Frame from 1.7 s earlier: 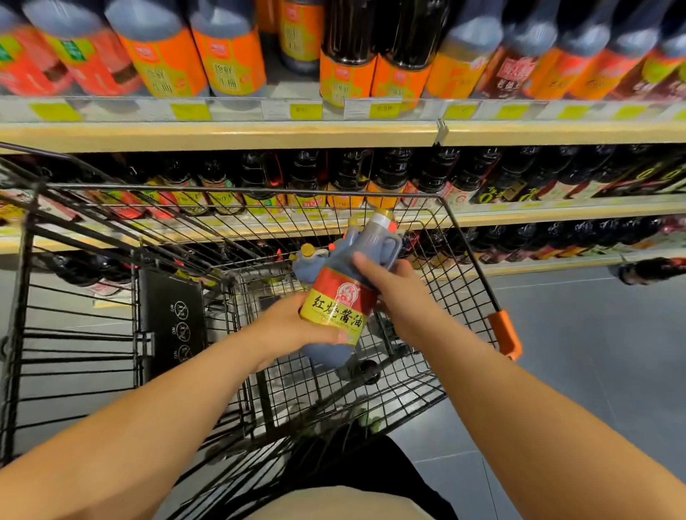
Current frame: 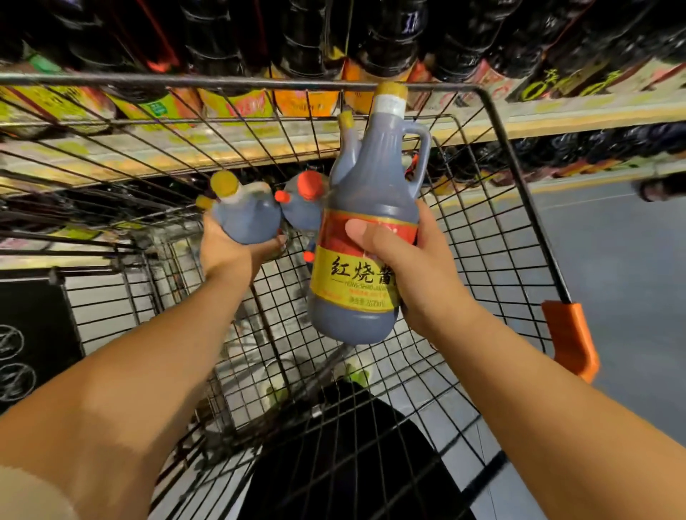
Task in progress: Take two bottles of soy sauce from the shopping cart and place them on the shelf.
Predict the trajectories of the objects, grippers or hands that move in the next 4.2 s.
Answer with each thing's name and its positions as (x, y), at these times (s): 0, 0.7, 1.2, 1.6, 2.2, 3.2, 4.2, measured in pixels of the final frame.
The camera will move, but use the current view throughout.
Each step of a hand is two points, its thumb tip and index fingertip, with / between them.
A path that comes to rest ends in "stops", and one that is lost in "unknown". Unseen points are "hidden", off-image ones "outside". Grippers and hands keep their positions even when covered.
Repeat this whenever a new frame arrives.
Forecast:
yellow-capped soy sauce bottle: (247, 214) (196, 304) outside hidden hidden outside outside
left hand: (285, 237)/(231, 215) (259, 299)/(211, 249) (467, 431)/(393, 300) outside outside outside outside
right hand: (344, 242)/(366, 205) (327, 314)/(386, 251) (607, 480)/(615, 330) outside outside outside outside

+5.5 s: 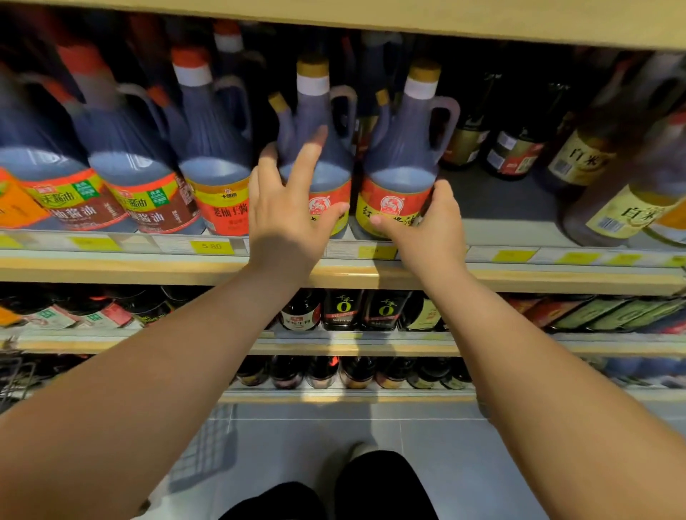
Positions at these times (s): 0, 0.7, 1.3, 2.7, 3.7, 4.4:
yellow-capped soy sauce bottle: (401, 166) (359, 146) (343, 141) (251, 53) hidden hidden
yellow-capped soy sauce bottle: (315, 166) (298, 163) (298, 166) (303, 175) (303, 175) hidden
left hand: (344, 201)/(314, 130) (317, 209)/(303, 146) (302, 209)/(295, 168) (199, 407)/(210, 371) unknown
right hand: (368, 216)/(410, 193) (351, 192)/(380, 181) (343, 225)/(363, 187) (241, 427)/(236, 400) unknown

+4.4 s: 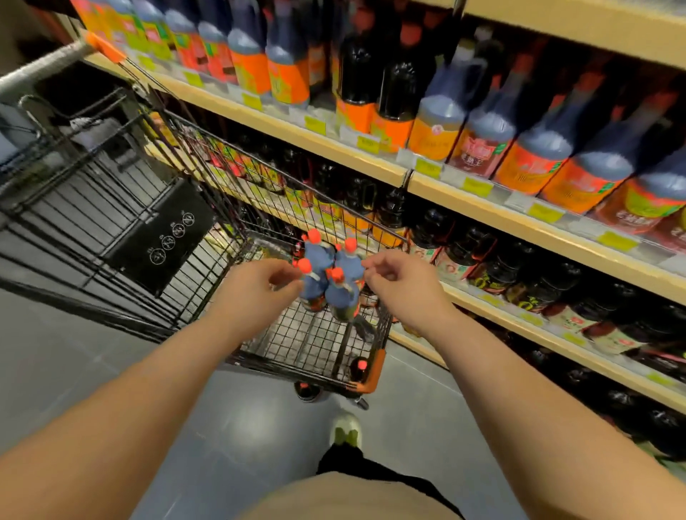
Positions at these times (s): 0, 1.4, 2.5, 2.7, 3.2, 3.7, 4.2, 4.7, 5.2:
red-capped soy sauce bottle: (311, 285) (303, 276) (295, 243) (312, 246) (340, 255) (357, 265) (364, 272) (353, 266) (380, 275)
red-capped soy sauce bottle: (318, 255) (318, 255) (318, 255) (318, 255) (318, 255) (318, 255) (320, 254) (305, 245) (323, 214)
left hand: (301, 279)/(302, 275) (276, 247)/(281, 248) (281, 260)/(284, 244) (288, 266)/(291, 244) (294, 246)/(302, 237) (319, 272)/(309, 255) (330, 270)/(314, 251) (309, 260)/(305, 242) (326, 229)/(334, 206)
right hand: (371, 270)/(361, 267) (301, 271)/(308, 268) (313, 218)/(315, 230) (297, 218)/(306, 237) (328, 236)/(346, 242) (341, 250)/(367, 255) (346, 259)/(370, 265) (331, 247)/(360, 260) (348, 257)/(393, 267)

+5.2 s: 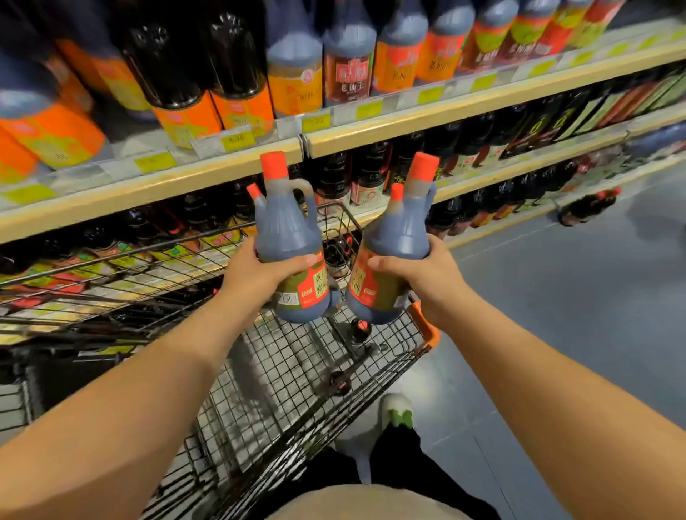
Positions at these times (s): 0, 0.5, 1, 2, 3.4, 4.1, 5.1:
red-capped soy sauce bottle: (391, 252) (613, 199) outside outside outside outside outside
red-capped soy sauce bottle: (292, 247) (492, 193) (622, 141) (681, 13) outside stops
left hand: (315, 258)/(290, 231) (523, 214)/(487, 172) (665, 162)/(606, 121) outside outside (646, 9)/outside (637, 7)/outside
right hand: (369, 263)/(396, 235) (598, 219)/(604, 174) outside outside outside (649, 9)/outside (616, 29)/outside

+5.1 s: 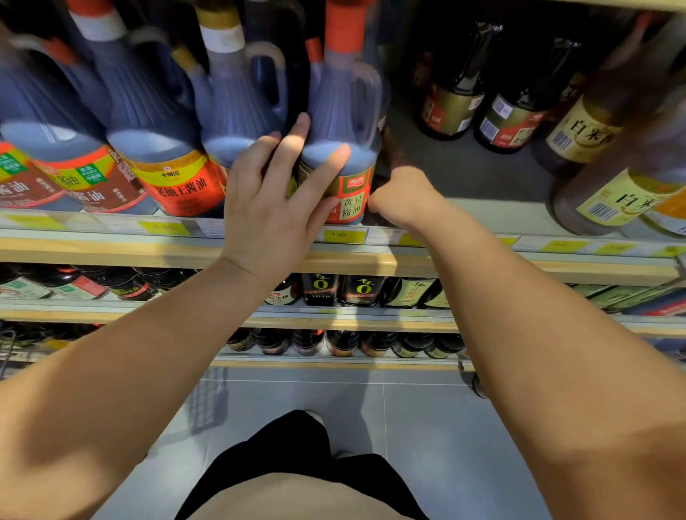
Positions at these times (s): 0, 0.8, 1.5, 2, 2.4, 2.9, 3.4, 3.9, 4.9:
left hand: (331, 184)/(332, 145) (297, 252)/(303, 219) outside unknown
right hand: (368, 200)/(381, 124) (363, 248)/(360, 230) outside outside outside outside outside outside outside

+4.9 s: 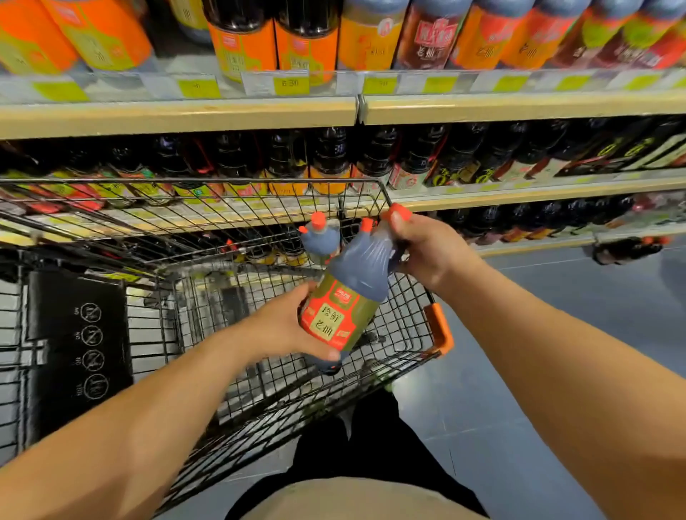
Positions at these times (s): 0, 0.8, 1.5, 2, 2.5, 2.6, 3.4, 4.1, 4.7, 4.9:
red-capped soy sauce bottle: (348, 295) (388, 239) (373, 224) (373, 234) (386, 249) (393, 255) outside outside outside outside
red-capped soy sauce bottle: (320, 239) (320, 239) (321, 238) (318, 234) (301, 246) (309, 243) (599, 222) outside outside outside
left hand: (337, 358)/(334, 294) (394, 305)/(372, 246) (328, 257)/(300, 236) (341, 247)/(310, 234) (327, 259)/(296, 238) (336, 257)/(305, 230) (652, 251)/(590, 198) outside outside outside
right hand: (382, 214)/(380, 227) (376, 240)/(399, 219) (360, 241)/(382, 206) (362, 253)/(384, 217) (369, 259)/(388, 238) (374, 266)/(390, 246) outside outside outside outside

